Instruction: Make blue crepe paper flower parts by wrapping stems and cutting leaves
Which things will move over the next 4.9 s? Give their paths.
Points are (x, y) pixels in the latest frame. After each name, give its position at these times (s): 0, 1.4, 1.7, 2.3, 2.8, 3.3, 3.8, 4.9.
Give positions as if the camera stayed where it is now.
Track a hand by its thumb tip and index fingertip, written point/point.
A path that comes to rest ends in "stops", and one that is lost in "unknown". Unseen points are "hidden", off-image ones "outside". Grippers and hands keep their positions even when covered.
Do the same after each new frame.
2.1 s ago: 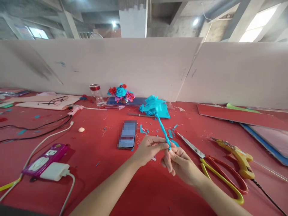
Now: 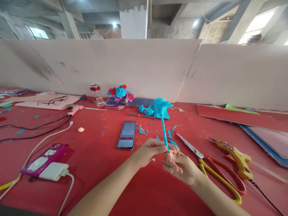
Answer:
blue crepe paper flower with wrapped stem: (162, 118) (156, 118) (156, 118) (165, 115) (170, 118) (180, 116) (157, 104) (144, 108)
left hand: (168, 146)/(171, 158) (165, 139)/(172, 144) (166, 139)/(168, 142) (165, 138)/(168, 136) (167, 140)/(169, 136) (155, 134)/(158, 133) (164, 151)/(171, 148) (167, 156)/(165, 156)
right hand: (168, 154)/(170, 161) (165, 149)/(164, 155) (161, 146)/(161, 152) (162, 147)/(160, 152) (168, 139)/(162, 135) (173, 132)/(169, 131) (162, 117)/(165, 119) (147, 103)/(148, 102)

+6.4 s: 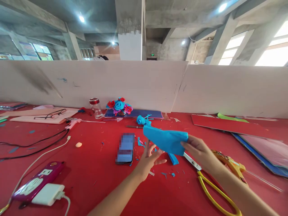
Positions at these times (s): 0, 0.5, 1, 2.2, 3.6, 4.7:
folded blue crepe paper sheet: (166, 140) (158, 151) (163, 154) (181, 158) (146, 180) (137, 173)
left hand: (160, 150)/(156, 137) (136, 139)/(151, 137) (153, 148)/(153, 135) (163, 169)/(170, 153) (156, 152)/(154, 143) (146, 140)/(144, 139)
right hand: (179, 141)/(172, 138) (173, 163)/(166, 141) (176, 147)/(170, 140) (192, 141)/(177, 141) (163, 164)/(156, 160) (169, 177)/(172, 161)

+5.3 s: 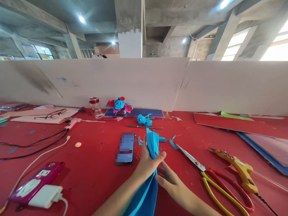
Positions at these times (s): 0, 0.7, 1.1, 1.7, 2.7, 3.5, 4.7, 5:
folded blue crepe paper sheet: (148, 177) (164, 173) (163, 173) (173, 178) (179, 175) (179, 175) (174, 176) (165, 175)
left hand: (166, 152)/(149, 136) (148, 148)/(150, 143) (151, 141)/(150, 138) (153, 141)/(164, 152) (120, 143)/(126, 136) (124, 138)/(129, 134) (163, 164)/(164, 152) (151, 150)/(151, 146)
right hand: (156, 171)/(154, 152) (173, 150)/(170, 146) (174, 149)/(170, 146) (173, 153)/(168, 149) (173, 155)/(171, 149) (173, 155)/(170, 151) (169, 156)/(177, 142) (178, 146)/(180, 138)

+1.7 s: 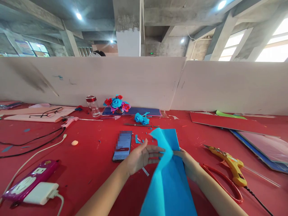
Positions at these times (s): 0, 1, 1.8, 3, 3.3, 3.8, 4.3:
folded blue crepe paper sheet: (168, 174) (175, 171) (174, 171) (169, 172) (161, 171) (162, 172) (159, 173)
left hand: (149, 138)/(159, 149) (117, 141)/(123, 135) (121, 137)/(127, 132) (158, 160)/(160, 149) (147, 148)/(147, 143) (154, 155)/(155, 146) (155, 155)/(161, 146)
right hand: (169, 150)/(164, 147) (169, 152)/(167, 147) (169, 152)/(166, 148) (164, 153)/(173, 139) (174, 143)/(176, 136) (176, 141)/(178, 145) (166, 152)/(167, 141)

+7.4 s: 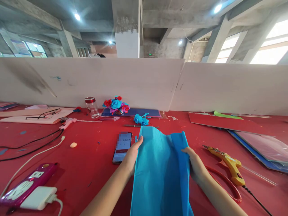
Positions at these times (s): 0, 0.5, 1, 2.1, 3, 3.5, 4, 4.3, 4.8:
folded blue crepe paper sheet: (161, 173) (172, 177) (169, 177) (177, 183) (176, 185) (173, 181) (167, 174) (166, 173) (165, 177)
left hand: (144, 136)/(147, 137) (144, 148)/(138, 149) (139, 143)/(138, 146) (143, 143)/(160, 153) (157, 164)/(156, 157) (153, 154)/(153, 147) (149, 150)/(140, 139) (147, 149)/(147, 140) (163, 174)/(160, 157)

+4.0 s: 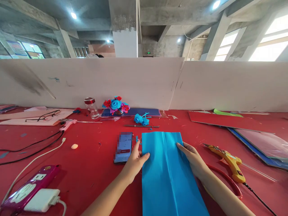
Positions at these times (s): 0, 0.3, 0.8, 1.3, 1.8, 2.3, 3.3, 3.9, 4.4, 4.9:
folded blue crepe paper sheet: (169, 173) (168, 173) (167, 176) (167, 174) (165, 174) (175, 182) (171, 186) (173, 189) (170, 191) (174, 191)
left hand: (150, 150)/(141, 139) (148, 149)/(148, 140) (165, 173)/(161, 156) (156, 159)/(156, 150) (152, 157)/(154, 147) (157, 174)/(157, 158) outside/(180, 199) (151, 200)/(158, 178) (178, 200)/(166, 180) (143, 182)/(143, 179)
right hand: (176, 143)/(172, 142) (177, 144)/(173, 143) (174, 147)/(167, 145) (176, 144)/(169, 142) (174, 149)/(171, 145) (177, 150)/(175, 143) (186, 191)/(181, 170) (188, 190)/(180, 180) (189, 196)/(179, 180) (204, 191)/(191, 174)

